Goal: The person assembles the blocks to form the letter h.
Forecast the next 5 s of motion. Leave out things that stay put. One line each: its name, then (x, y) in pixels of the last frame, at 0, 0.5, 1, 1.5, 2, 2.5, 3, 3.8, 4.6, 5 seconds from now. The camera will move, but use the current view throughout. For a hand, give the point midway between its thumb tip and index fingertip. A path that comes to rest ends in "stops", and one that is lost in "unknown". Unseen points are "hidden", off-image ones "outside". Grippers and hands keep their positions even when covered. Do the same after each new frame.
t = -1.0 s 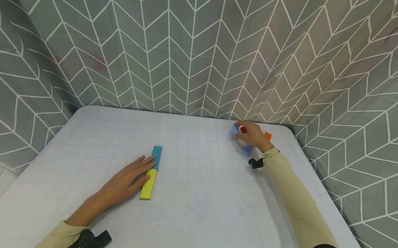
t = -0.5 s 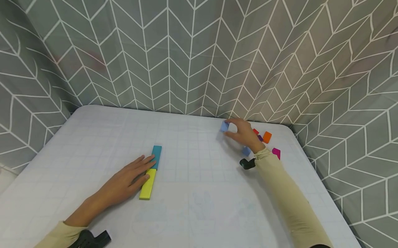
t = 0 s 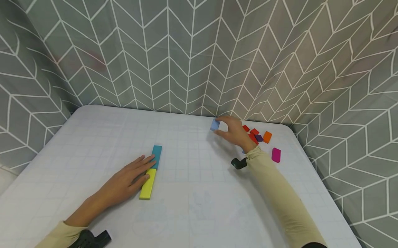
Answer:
light blue block: (215, 125) (204, 125) (198, 125) (185, 125) (175, 127) (169, 130) (165, 132) (160, 138) stops
right hand: (214, 125) (203, 126) (196, 126) (183, 124) (172, 127) (166, 130) (161, 133) (156, 138) stops

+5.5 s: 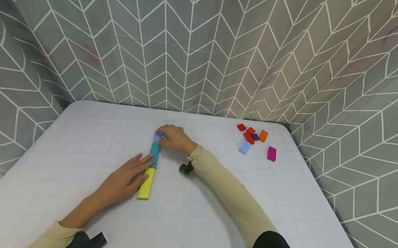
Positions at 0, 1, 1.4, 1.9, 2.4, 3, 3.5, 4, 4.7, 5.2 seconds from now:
right hand: (153, 138) (157, 137) (170, 136) (185, 139) (198, 140) (216, 142) (227, 143) (238, 144) (244, 146) (243, 150)

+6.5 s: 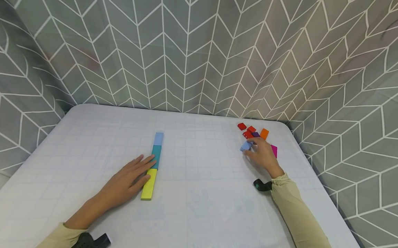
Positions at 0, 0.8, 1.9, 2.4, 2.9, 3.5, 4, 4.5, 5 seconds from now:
light blue block: (246, 146) (246, 145) (241, 141) (240, 141) (239, 140) (229, 133) (223, 131) (218, 130) (211, 128)
right hand: (246, 147) (246, 145) (241, 142) (240, 142) (238, 141) (229, 135) (222, 132) (218, 131) (210, 129)

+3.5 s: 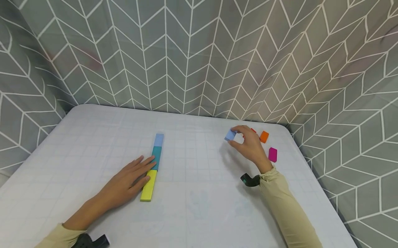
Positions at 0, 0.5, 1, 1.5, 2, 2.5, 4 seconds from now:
light blue block: (230, 135) (224, 133) (219, 131) (212, 130) (205, 128) (197, 126) (173, 123)
right hand: (230, 136) (223, 134) (218, 132) (211, 130) (204, 129) (195, 127) (169, 123)

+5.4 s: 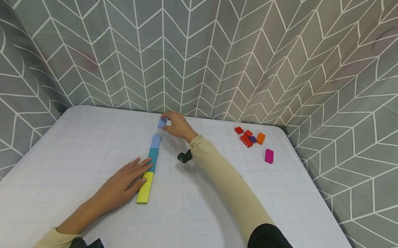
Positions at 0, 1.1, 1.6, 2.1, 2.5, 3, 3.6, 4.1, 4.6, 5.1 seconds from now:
light blue block: (162, 123) (159, 130) stops
right hand: (159, 123) (156, 129) (155, 131) (154, 133) (154, 133) (154, 133) (154, 133) (157, 132) (174, 135) (188, 134)

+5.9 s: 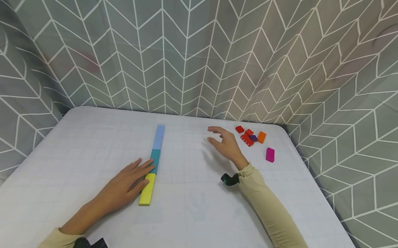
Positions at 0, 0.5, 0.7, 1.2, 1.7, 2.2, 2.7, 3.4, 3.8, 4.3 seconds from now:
right hand: (207, 134) (217, 136) (222, 136) (235, 137) (241, 138) (245, 140) stops

